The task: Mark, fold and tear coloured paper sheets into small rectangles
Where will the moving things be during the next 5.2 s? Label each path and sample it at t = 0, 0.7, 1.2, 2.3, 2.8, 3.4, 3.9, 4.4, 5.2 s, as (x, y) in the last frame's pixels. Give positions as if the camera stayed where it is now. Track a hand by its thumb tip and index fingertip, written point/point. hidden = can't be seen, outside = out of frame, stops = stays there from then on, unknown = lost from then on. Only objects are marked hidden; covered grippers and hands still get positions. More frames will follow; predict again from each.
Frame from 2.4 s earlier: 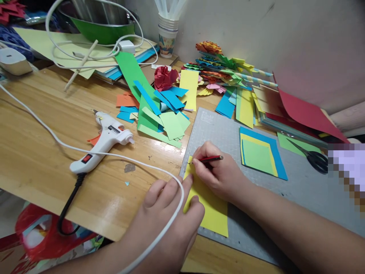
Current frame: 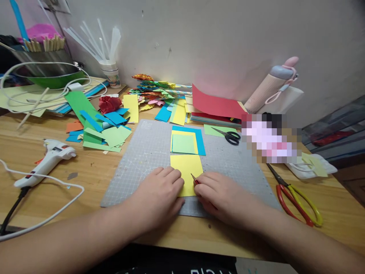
red pencil: (197, 183) (227, 161) (222, 171) (188, 181) (200, 175) (198, 172) (197, 173) (192, 200) (189, 201)
left hand: (182, 198)/(179, 192) (188, 194)/(181, 193) (189, 193)/(182, 193) (179, 181)/(179, 182) (179, 181)/(175, 186) (179, 179)/(172, 179) (178, 182)/(172, 181) (177, 182)/(172, 177) (170, 175)/(171, 174)
right hand: (200, 195)/(199, 199) (217, 170)/(222, 159) (211, 178)/(220, 164) (188, 195)/(189, 199) (189, 180)/(193, 179) (188, 178)/(192, 176) (187, 180)/(190, 178) (183, 199)/(184, 205) (183, 198)/(179, 201)

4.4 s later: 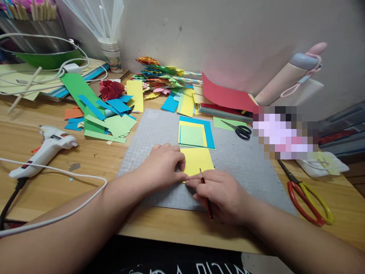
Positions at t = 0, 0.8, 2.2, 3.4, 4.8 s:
red pencil: (206, 196) (202, 195) (206, 192) (204, 195) (230, 217)
left hand: (187, 176)/(181, 171) (180, 168)/(181, 168) (181, 167)/(187, 171) (181, 167)/(186, 171) (186, 176)/(189, 166)
right hand: (197, 194)/(197, 200) (196, 193)/(191, 196) (200, 193)/(192, 195) (200, 195)/(197, 202) (223, 203)/(205, 187)

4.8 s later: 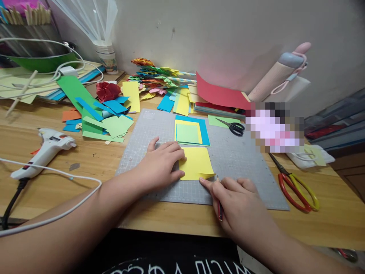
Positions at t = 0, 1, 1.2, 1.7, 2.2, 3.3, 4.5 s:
red pencil: (220, 204) (240, 150) (226, 139) stops
yellow paper sheet: (196, 164) (197, 163) (197, 162) (201, 165) (191, 172) (189, 177) (188, 159)
left hand: (182, 172)/(185, 162) (188, 174)/(186, 169) (190, 177)/(185, 173) (194, 172)/(197, 169) (187, 155)/(185, 161) (181, 149)/(179, 153) (177, 138)/(171, 146)
right hand: (216, 195)/(200, 181) (241, 154)/(232, 153) (235, 151)/(224, 145) (212, 168)/(211, 165) (195, 154)/(196, 162) (195, 160)/(199, 165) (211, 140)/(208, 148)

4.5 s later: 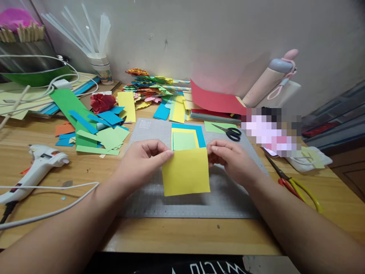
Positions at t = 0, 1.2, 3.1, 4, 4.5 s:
yellow paper sheet: (186, 172) (189, 173) (180, 180) (183, 198) (178, 179)
left hand: (174, 151)/(168, 160) (181, 154)/(177, 161) (178, 161)/(178, 156) (190, 174)/(183, 182) (176, 155)/(169, 162)
right hand: (208, 151)/(207, 159) (201, 156)/(202, 170) (226, 207)/(215, 196) (192, 176)/(193, 180) (209, 163)/(209, 165)

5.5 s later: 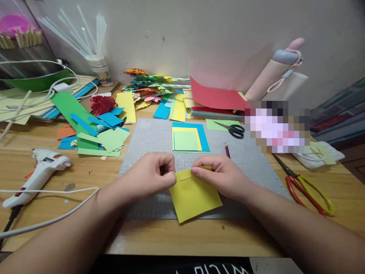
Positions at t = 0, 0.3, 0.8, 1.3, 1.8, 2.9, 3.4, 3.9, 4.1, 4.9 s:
yellow paper sheet: (195, 195) (194, 192) (197, 186) (171, 201) (174, 214) (171, 212) (169, 220) (170, 222) (168, 201) (170, 177)
left hand: (171, 177)/(168, 180) (169, 178)/(166, 179) (184, 171)/(186, 157) (185, 164)/(183, 161) (187, 183)/(180, 191) (188, 187)/(182, 196) (190, 193)/(181, 206) (190, 189)/(183, 202) (183, 170)/(179, 178) (169, 177)/(180, 162)
right hand: (191, 171)/(194, 180) (192, 170)/(196, 179) (196, 158)/(200, 167) (184, 185)/(195, 187) (183, 179)/(189, 184) (182, 192)/(194, 196) (184, 198)/(197, 206) (187, 198)/(197, 202) (184, 178)/(193, 185) (189, 166)/(196, 174)

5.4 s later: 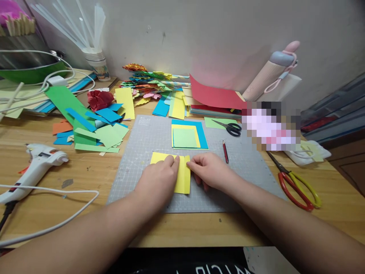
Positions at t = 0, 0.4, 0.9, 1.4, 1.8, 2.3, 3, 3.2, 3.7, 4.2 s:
yellow paper sheet: (169, 172) (168, 171) (168, 171) (168, 170) (169, 170) (167, 171) (167, 170) (166, 170) (167, 174) (165, 154)
narrow yellow paper strip: hidden hidden hidden hidden hidden (188, 171) (189, 171) (192, 173) (207, 179) (182, 178)
left hand: (170, 171)/(178, 159) (173, 170)/(177, 159) (170, 171)/(177, 158) (171, 170)/(177, 158) (172, 170)/(177, 158) (173, 170)/(177, 158) (168, 173)/(177, 158) (170, 170)/(177, 160) (170, 174)/(158, 159) (157, 132)/(156, 134)
right hand: (188, 163)/(195, 175) (187, 159)/(194, 170) (188, 164)/(196, 178) (189, 167)/(193, 179) (187, 167)/(195, 182) (190, 174)/(197, 186) (192, 181)/(200, 194) (197, 183)/(204, 196) (217, 186)/(226, 195) (192, 160)/(193, 169)

